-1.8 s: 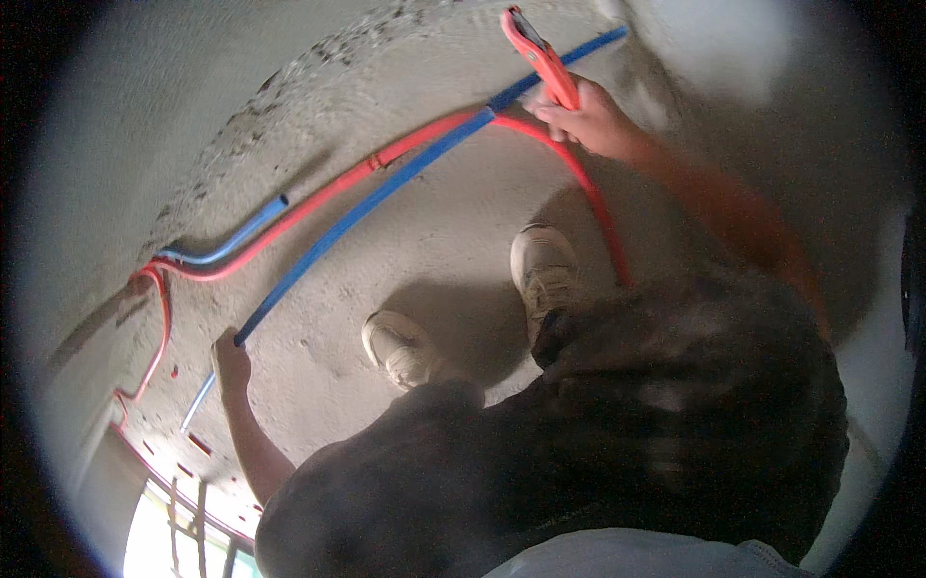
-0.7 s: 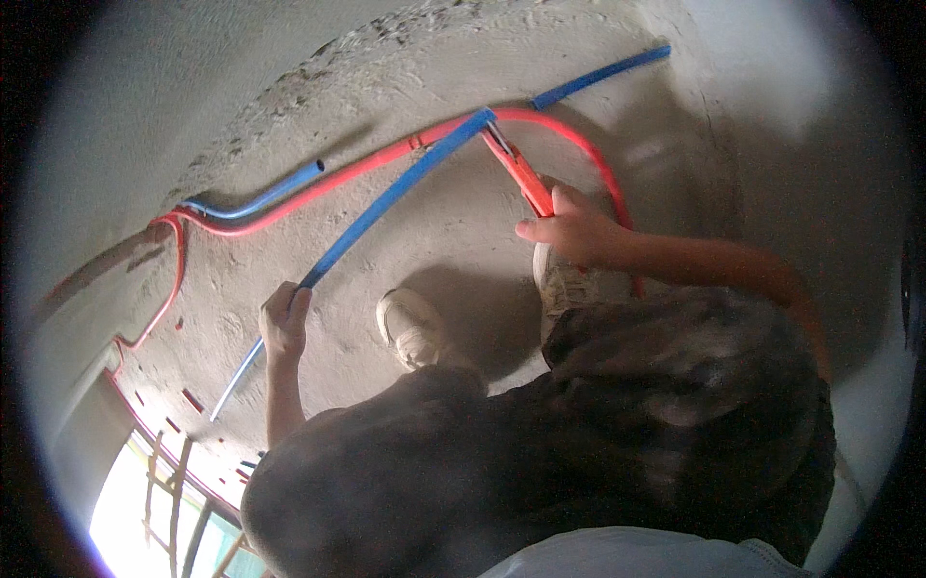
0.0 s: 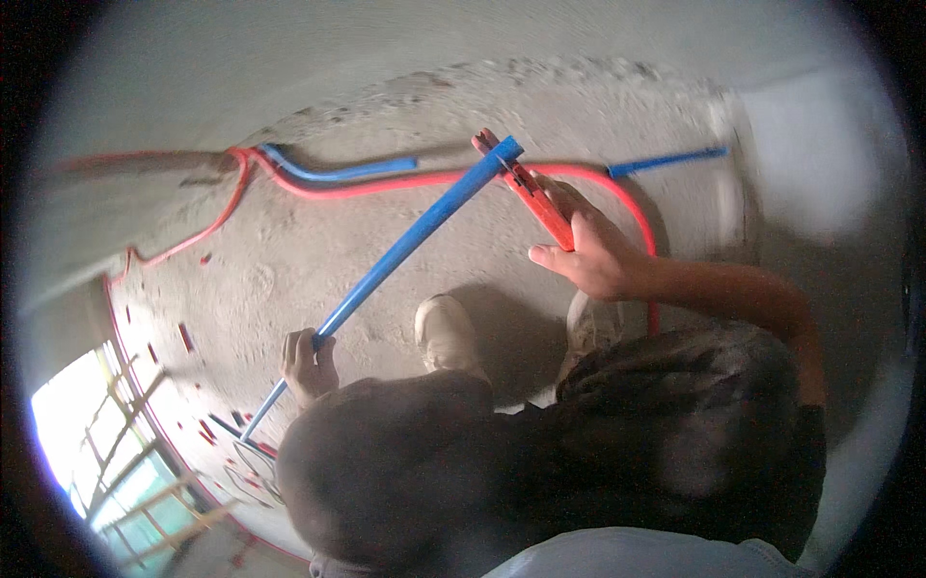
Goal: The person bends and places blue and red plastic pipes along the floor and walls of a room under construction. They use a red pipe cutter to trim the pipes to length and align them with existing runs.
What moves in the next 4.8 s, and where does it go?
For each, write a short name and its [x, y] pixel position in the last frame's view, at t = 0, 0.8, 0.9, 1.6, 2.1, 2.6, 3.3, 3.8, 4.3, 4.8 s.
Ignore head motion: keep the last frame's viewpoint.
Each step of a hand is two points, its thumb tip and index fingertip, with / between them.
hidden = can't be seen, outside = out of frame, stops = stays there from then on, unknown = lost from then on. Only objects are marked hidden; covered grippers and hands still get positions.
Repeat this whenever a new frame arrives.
red pipe cutter: [531, 195] [356, 417] [351, 417] [404, 294] [440, 278] [479, 262] [501, 248] [530, 267] [552, 285] [552, 280]
long blue pipe: [373, 279] [386, 520] [379, 524] [268, 353] [214, 366] stops
long blue pipe: [239, 435] [239, 435] [239, 435] [239, 435] [239, 435] [322, 493] [248, 463] [254, 391] [382, 203] [438, 173]
left hand: [326, 339]/[314, 332] [403, 538]/[410, 549] [390, 541]/[395, 551] [309, 333]/[300, 340] [331, 391]/[308, 385] [464, 516]/[465, 520] [284, 408]/[288, 403] [363, 355]/[352, 336] [390, 196]/[397, 168] [448, 183]/[449, 160]
right hand: [533, 252]/[531, 187] [378, 428]/[372, 408] [371, 435]/[376, 416] [427, 316]/[411, 291] [523, 264]/[515, 237] [513, 263]/[501, 241] [535, 255]/[527, 231] [556, 279]/[563, 255] [558, 294]/[573, 244] [616, 161]/[617, 146]

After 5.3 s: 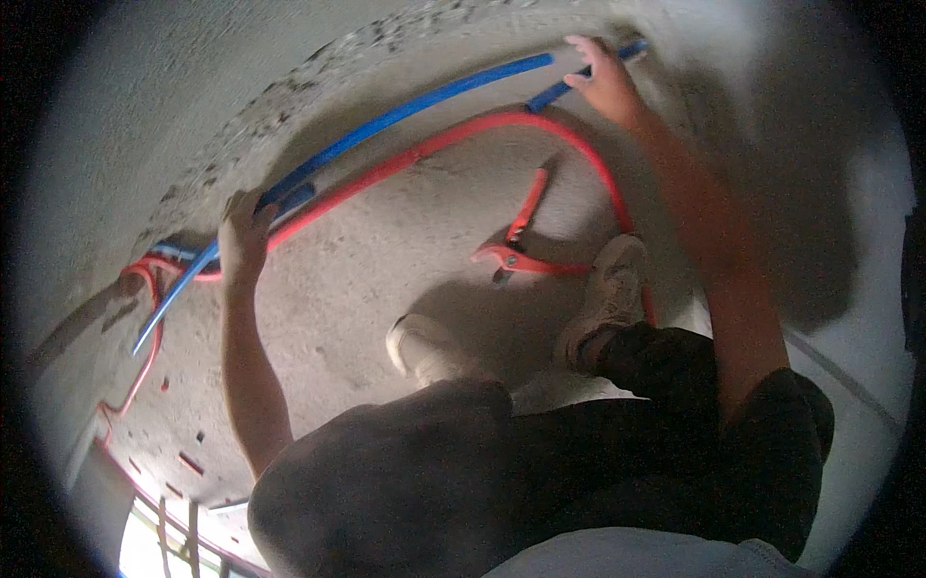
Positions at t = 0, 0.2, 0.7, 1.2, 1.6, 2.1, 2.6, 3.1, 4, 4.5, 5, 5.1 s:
long blue pipe: [304, 171] [336, 152] [362, 134] [359, 133] [348, 142] [282, 167] [292, 171] [330, 152] [306, 159] [200, 239] [188, 247] [181, 241]
left hand: [269, 206]/[264, 190] [269, 204]/[265, 189] [263, 205]/[264, 190] [265, 204]/[264, 192] [268, 204]/[264, 194] [280, 196]/[274, 188] [265, 216]/[260, 204] [256, 216]/[256, 200] [280, 201]/[277, 185] [298, 186]/[293, 174] [296, 184]/[290, 174] [293, 180]/[284, 170]
right hand: [562, 80]/[563, 45] [574, 97]/[582, 63] [553, 94]/[568, 66] [556, 90]/[570, 63] [553, 84]/[566, 59] [558, 75]/[570, 53] [558, 79]/[571, 56] [549, 79]/[566, 56] [554, 76]/[566, 55] [563, 72]/[572, 51] [564, 76]/[572, 52] [569, 82]/[577, 55]

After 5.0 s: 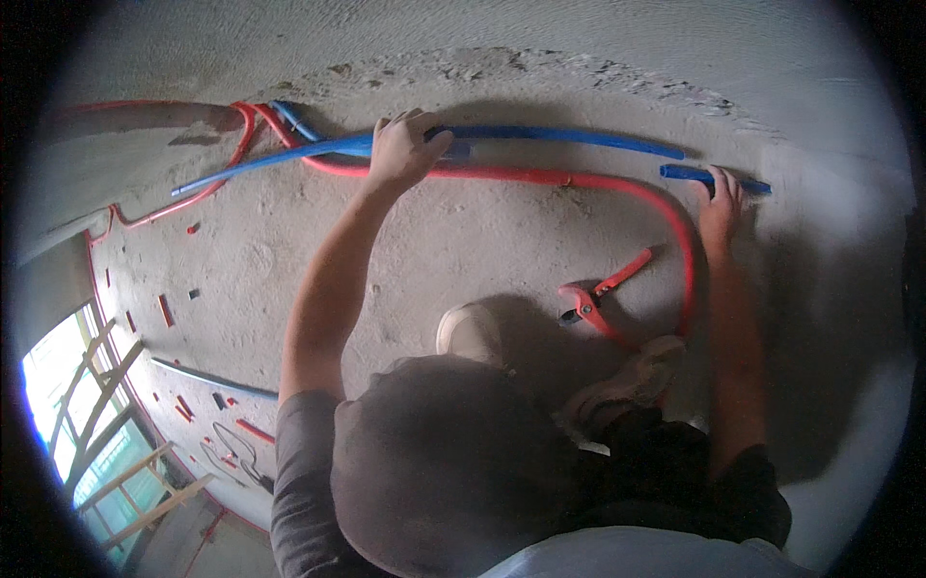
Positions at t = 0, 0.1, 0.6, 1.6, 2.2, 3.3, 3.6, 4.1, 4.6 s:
red pipe cutter: [596, 298] [596, 298] [607, 300] [542, 208] [533, 214] [539, 315] stops
long blue pipe: [434, 133] [441, 127] [448, 142] [515, 150] [516, 166] [633, 134] [596, 150] [582, 173] [573, 153]
bent blue pipe: [347, 149] [347, 149] [347, 149] [347, 149] [347, 149] [347, 149] [365, 145] [369, 138] [366, 133]
left hand: [447, 136]/[442, 124] [448, 132]/[442, 118] [468, 145]/[460, 132] [523, 156]/[521, 138] [525, 179]/[525, 152] [454, 164]/[451, 135] stops
right hand: [696, 182]/[712, 166] [697, 189]/[715, 171] [607, 331]/[621, 271] [526, 256]/[533, 204] [505, 250]/[525, 218] [613, 144]/[614, 123] [563, 152]/[563, 134] [546, 175]/[553, 158] [565, 162]/[588, 155]

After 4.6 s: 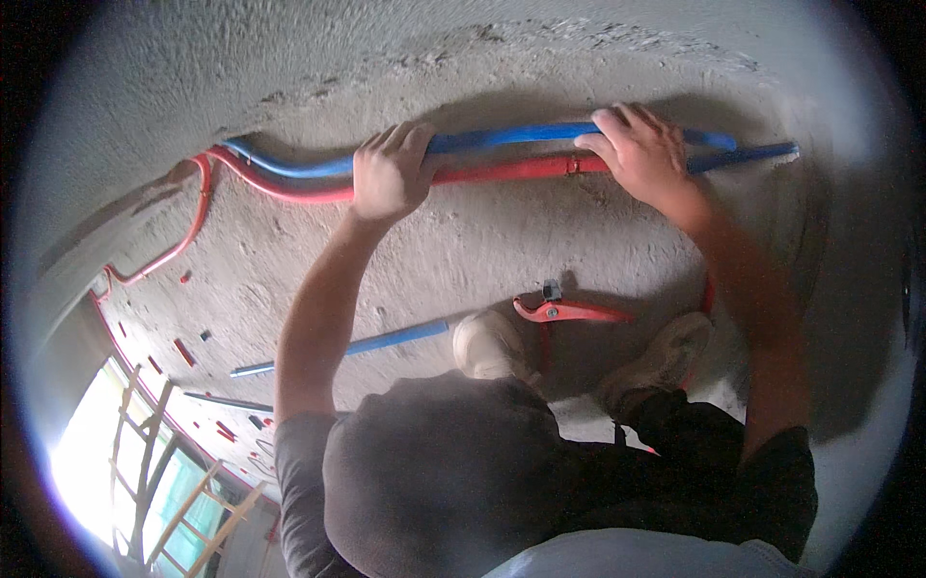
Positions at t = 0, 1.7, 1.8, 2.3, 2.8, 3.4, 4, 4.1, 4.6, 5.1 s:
long blue pipe: [579, 131] [584, 164] [587, 175] [584, 173] [591, 147] [591, 146] [585, 123] [584, 110] [580, 128] [574, 123]
short blue pipe: [741, 156] [739, 157] [739, 158] [739, 161] [742, 158] [744, 155] [745, 140] stops
bent blue pipe: [318, 171] [369, 180] [375, 178] [379, 174] [381, 161] [385, 162] [379, 149] [379, 143] [378, 147] [368, 156]
left hand: [445, 157]/[432, 130] [523, 167]/[535, 138] [523, 177]/[536, 147] [524, 174]/[537, 146] [530, 152]/[542, 125] [533, 150]/[545, 125] [541, 132]/[548, 103] [541, 128]/[548, 98] [536, 140]/[548, 114] [530, 136]/[543, 113]
right hand: [570, 145]/[596, 130] [701, 172]/[711, 148] [708, 172]/[717, 152] [712, 172]/[717, 155] [705, 161]/[722, 143] [703, 170]/[717, 146] [706, 148]/[719, 127] [705, 139]/[718, 120] [690, 149]/[702, 126] [682, 142]/[692, 118]

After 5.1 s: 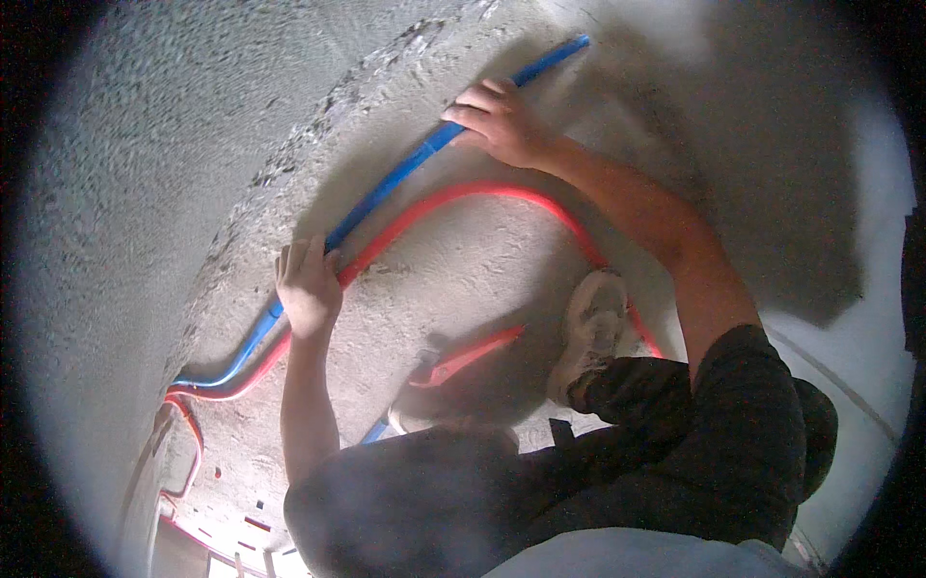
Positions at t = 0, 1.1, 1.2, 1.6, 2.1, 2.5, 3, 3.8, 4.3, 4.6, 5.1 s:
long blue pipe: [354, 217] [341, 231] [337, 238] [324, 250] [332, 245] [330, 246] [333, 242] [324, 253] [337, 243] [341, 238] [345, 231]
short blue pipe: [509, 87] [515, 94] [513, 97] [502, 97] [507, 96] [504, 106] [511, 100] [490, 105] [438, 146] [449, 140] [502, 91]
left hand: [331, 257]/[323, 234] [292, 288]/[284, 279] [290, 290]/[283, 280] [291, 292]/[285, 279] [295, 284]/[289, 272] [292, 284]/[287, 273] [297, 281]/[291, 265] [295, 290]/[289, 279] [353, 253]/[342, 242] [342, 248]/[337, 240] [326, 256]/[320, 251]
right hand: [456, 145]/[445, 117] [494, 106]/[525, 73] [496, 105]/[521, 73] [491, 107]/[501, 77] [457, 123]/[467, 93] [440, 181]/[439, 143] [454, 144]/[454, 111] [461, 125]/[459, 113] [397, 182]/[385, 171] [376, 192]/[386, 181] [440, 121]/[449, 116]

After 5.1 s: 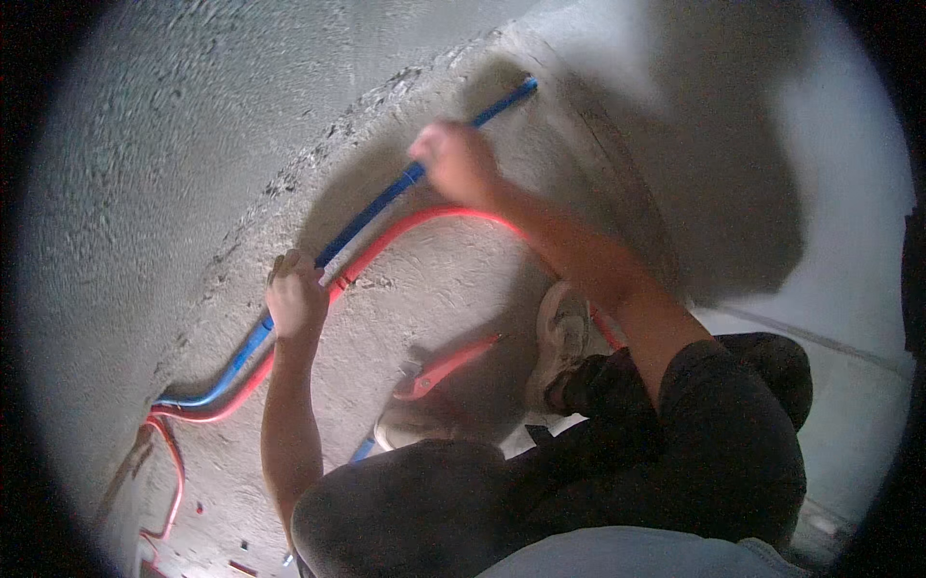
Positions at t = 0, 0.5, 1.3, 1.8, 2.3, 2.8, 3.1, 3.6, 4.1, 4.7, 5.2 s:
long blue pipe: [339, 243] [341, 239] [319, 255] [319, 255] [319, 255] hidden hidden hidden hidden hidden hidden
left hand: [316, 270]/[311, 265] [316, 274]/[310, 266] [323, 347]/[290, 328] outside outside [712, 496]/[713, 492] [726, 510]/[723, 508] [729, 531]/[725, 529] [747, 492]/[742, 494] [753, 483]/[752, 486] [777, 468]/[773, 469]
right hand: [422, 153]/[429, 150] [491, 95]/[505, 113] [666, 395]/[668, 379] outside outside outside outside [690, 567]/[689, 567] [737, 511]/[735, 513] [783, 432]/[780, 432] [810, 360]/[808, 361]

